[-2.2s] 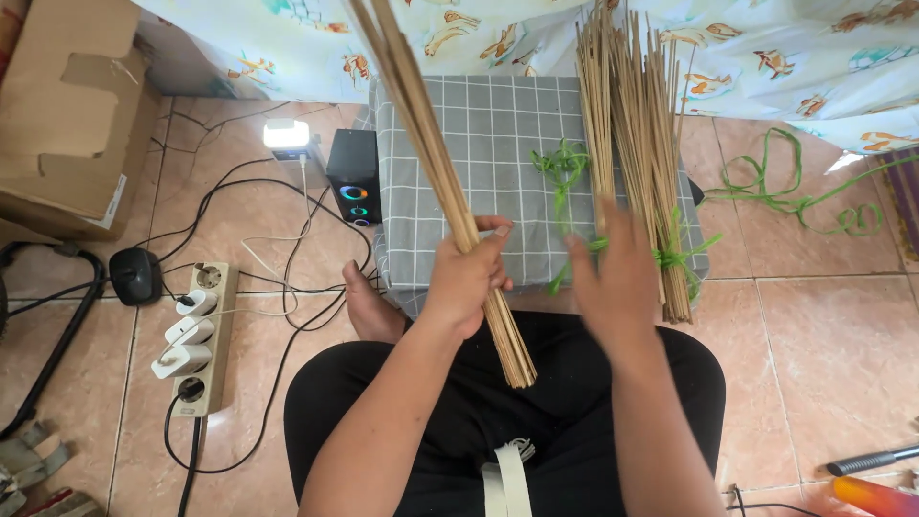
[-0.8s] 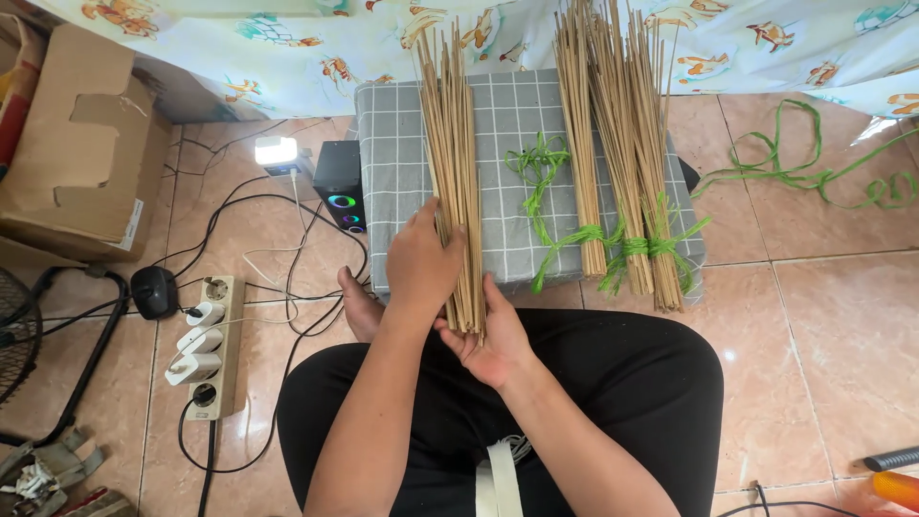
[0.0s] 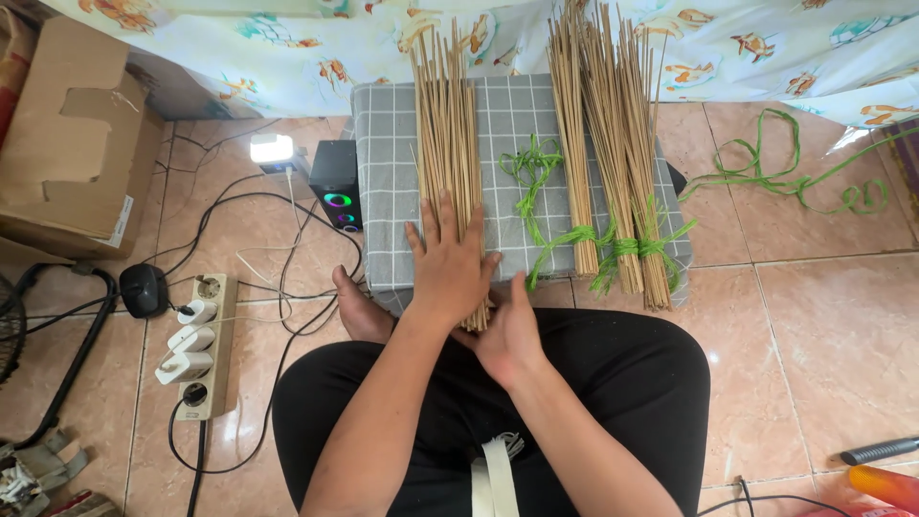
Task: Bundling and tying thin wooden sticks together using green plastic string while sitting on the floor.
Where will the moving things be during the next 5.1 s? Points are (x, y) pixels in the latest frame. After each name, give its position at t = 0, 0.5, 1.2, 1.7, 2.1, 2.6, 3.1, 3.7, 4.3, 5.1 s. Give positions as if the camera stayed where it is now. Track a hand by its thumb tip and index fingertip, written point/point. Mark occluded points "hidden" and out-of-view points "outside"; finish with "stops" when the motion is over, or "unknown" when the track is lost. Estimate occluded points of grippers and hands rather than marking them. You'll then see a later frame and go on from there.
bundle of thin wooden sticks: (642, 165) (642, 165) (700, 167) (438, 226) (331, 177) (373, 179) (353, 181) (362, 171) (392, 187) (378, 186)
green plastic string: (653, 247) (653, 247) (731, 260) (557, 356) (456, 296) (467, 302) (461, 302) (468, 312) (519, 339) (492, 331)
left hand: (497, 254)/(477, 208) (505, 248)/(473, 199) (501, 250)/(470, 204) (522, 289)/(539, 244) (407, 201)/(417, 196) (448, 222)/(437, 186) (430, 218)/(422, 197) (432, 216)/(427, 202) (453, 215)/(447, 197) (456, 228)/(455, 196)
right hand: (527, 263)/(485, 283) (663, 289)/(715, 257) (745, 295)/(736, 281) (575, 391)/(585, 336) (490, 308)/(494, 256) (489, 296)/(487, 295) (484, 302)/(483, 304) (485, 304)/(471, 297) (562, 336)/(511, 278) (478, 314)/(464, 300)

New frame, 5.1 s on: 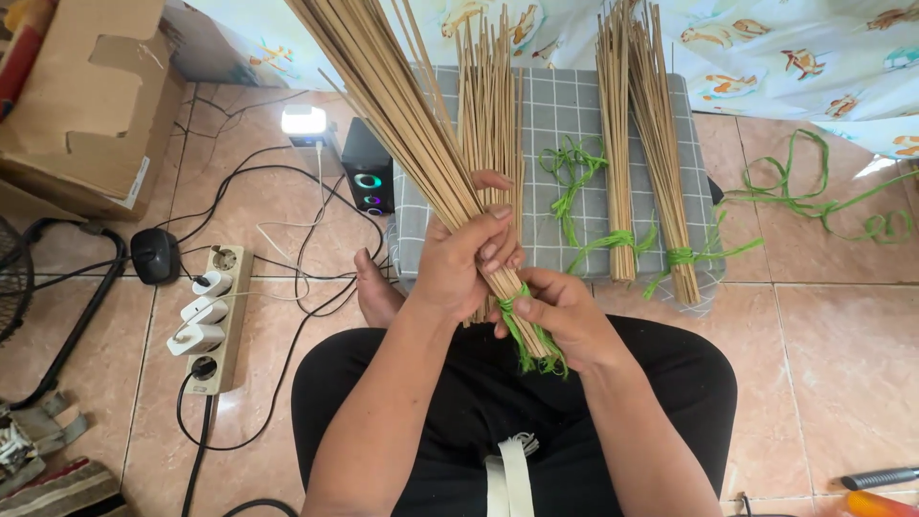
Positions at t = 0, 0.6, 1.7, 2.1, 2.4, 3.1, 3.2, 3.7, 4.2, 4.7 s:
bundle of thin wooden sticks: (428, 161) (429, 157) (314, 152) (299, 146) (426, 148) (441, 167) (430, 155) (461, 149) (465, 160) (471, 164)
bundle of thin wooden sticks: (661, 158) (661, 158) (661, 158) (661, 158) (661, 158) (661, 158) (661, 158) (661, 158) (661, 158) (680, 151)
green plastic string: (523, 319) (527, 307) (539, 301) (703, 151) (603, 161) stops
left hand: (507, 211)/(509, 179) (512, 210)/(512, 185) (427, 183)/(407, 159) (408, 180)/(393, 159) (492, 207)/(492, 189) (465, 204)/(463, 189) (445, 199)/(439, 184) (457, 174)/(421, 140) (444, 186)/(433, 174) (448, 190)/(439, 174)
right hand: (513, 300)/(497, 286) (505, 309)/(496, 302) (501, 305)/(500, 293) (724, 86)/(706, 103) (663, 100)/(690, 92) (491, 307)/(513, 247) (515, 299)/(539, 244) (539, 276)/(564, 230) (556, 273)/(566, 239) (677, 250)/(705, 224)

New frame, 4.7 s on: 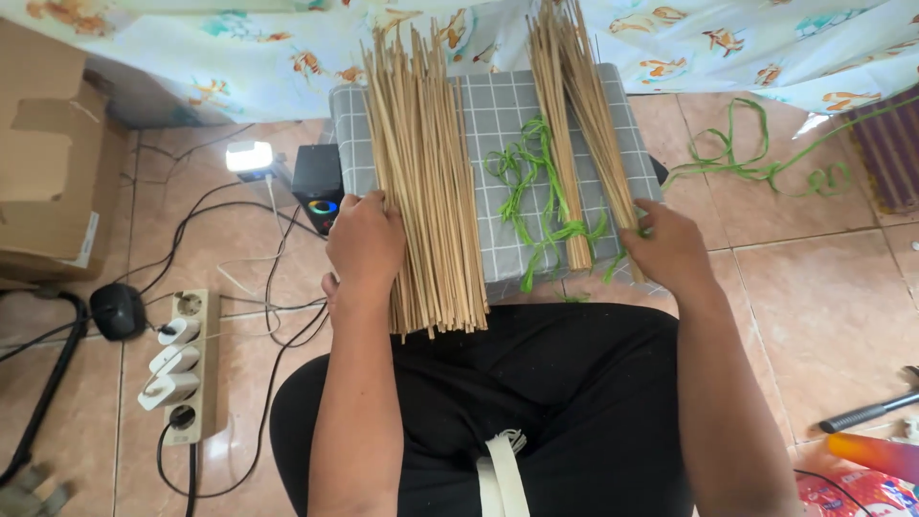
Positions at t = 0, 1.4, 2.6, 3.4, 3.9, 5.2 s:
bundle of thin wooden sticks: (405, 187) (385, 158) stops
bundle of thin wooden sticks: (603, 144) (400, 164) (334, 170) (360, 176) (350, 161) (358, 175)
green plastic string: (636, 234) (498, 303) (467, 307) (502, 323) (501, 318) (531, 205)
left hand: (392, 214)/(382, 200) (471, 227)/(472, 211) (444, 215)/(442, 190) (457, 218)/(458, 192) (443, 206)/(447, 173) (454, 242)/(454, 226)
right hand: (623, 236)/(646, 207) (525, 278)/(510, 260) (489, 310)/(481, 293) (523, 319)/(545, 334) (525, 267)/(493, 256) (515, 197)/(557, 157)

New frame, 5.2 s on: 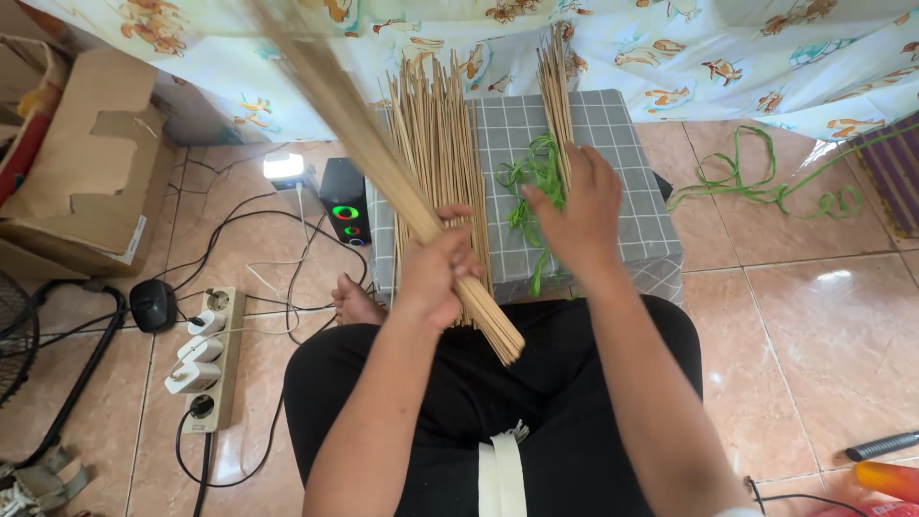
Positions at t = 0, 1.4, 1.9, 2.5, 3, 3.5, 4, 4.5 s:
bundle of thin wooden sticks: (381, 165) (419, 171) (419, 175) (417, 177) hidden hidden hidden hidden
bundle of thin wooden sticks: (559, 129) (559, 129) (559, 129) (559, 129) (566, 139) (570, 137) (620, 147) (654, 179)
green plastic string: (577, 227) (577, 227) (577, 227) (577, 227) (586, 223) (590, 228) (672, 231) (731, 295)
left hand: (466, 224)/(466, 211) (475, 230)/(465, 204) (473, 233)/(465, 204) (505, 255)/(482, 216) (505, 268)/(491, 223) (506, 268)/(491, 223) (506, 265)/(490, 219) (521, 245)/(498, 210)
right hand: (524, 186)/(562, 151) (488, 260)/(488, 229) (502, 250)/(496, 228) (607, 200)/(603, 186) (587, 243)/(617, 195) (588, 250)/(611, 201) (669, 253)/(684, 219) (734, 334)/(754, 248)

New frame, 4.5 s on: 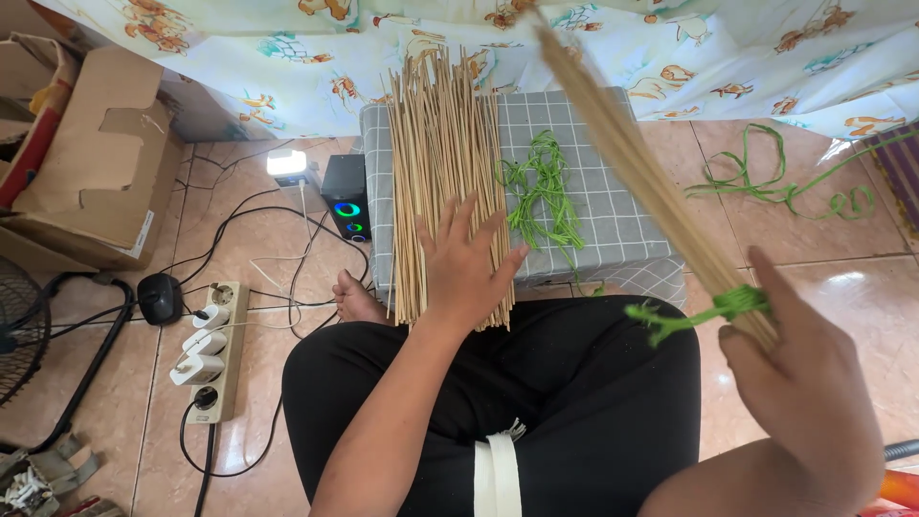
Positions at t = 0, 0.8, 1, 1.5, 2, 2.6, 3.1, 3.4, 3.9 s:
bundle of thin wooden sticks: (653, 187) (363, 169) (361, 164) (341, 164) (387, 175) (403, 182) (386, 180) (381, 176) (320, 180)
green plastic string: (732, 303) (485, 304) (489, 302) (467, 307) (477, 328) (482, 313) (492, 320) (496, 318) (510, 316)
left hand: (523, 251)/(501, 216) (455, 217)/(454, 200) (463, 217)/(460, 200) (429, 213)/(424, 205) (450, 223)/(448, 214) (463, 221)/(461, 211) (456, 214)/(456, 193) (461, 224)/(455, 198) (415, 212)/(407, 192)
right hand: (736, 342)/(757, 257) (504, 302)/(501, 288) (514, 294)/(511, 293) (485, 318)/(483, 321) (488, 310)/(481, 308) (501, 307)/(501, 298) (568, 240)/(554, 217) (475, 316)/(478, 298) (494, 325)/(487, 291)

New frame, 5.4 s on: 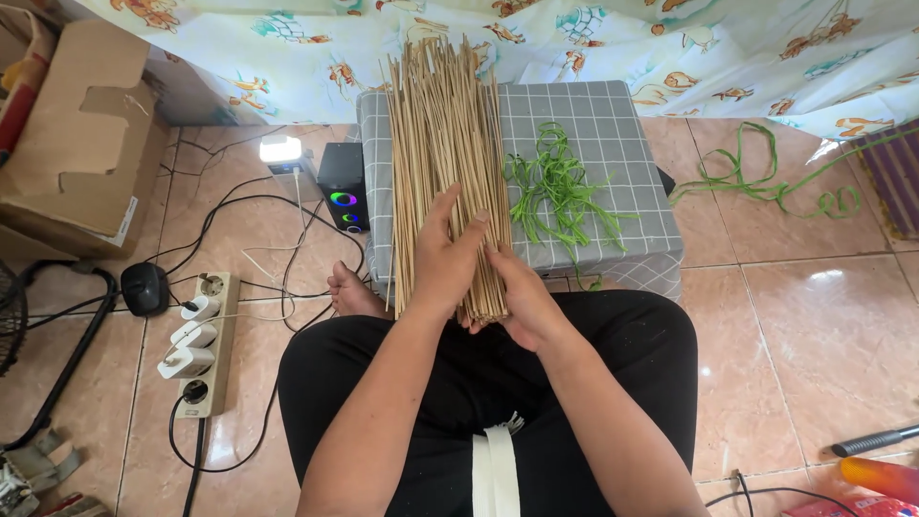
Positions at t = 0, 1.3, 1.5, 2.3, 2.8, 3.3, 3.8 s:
bundle of thin wooden sticks: (445, 175) (464, 181) (467, 178) (457, 175) (452, 186) (456, 188) (469, 180)
left hand: (483, 209)/(453, 180) (469, 228)/(464, 198) (475, 223)/(463, 195) (463, 224)/(457, 206) (431, 214)/(412, 190) (417, 219)/(387, 217) (431, 209)/(407, 208)
right hand: (490, 246)/(475, 248) (491, 254)/(494, 224) (485, 255)/(488, 217) (479, 262)/(486, 221) (483, 251)/(492, 220) (482, 251)/(490, 223) (480, 257)/(486, 226)

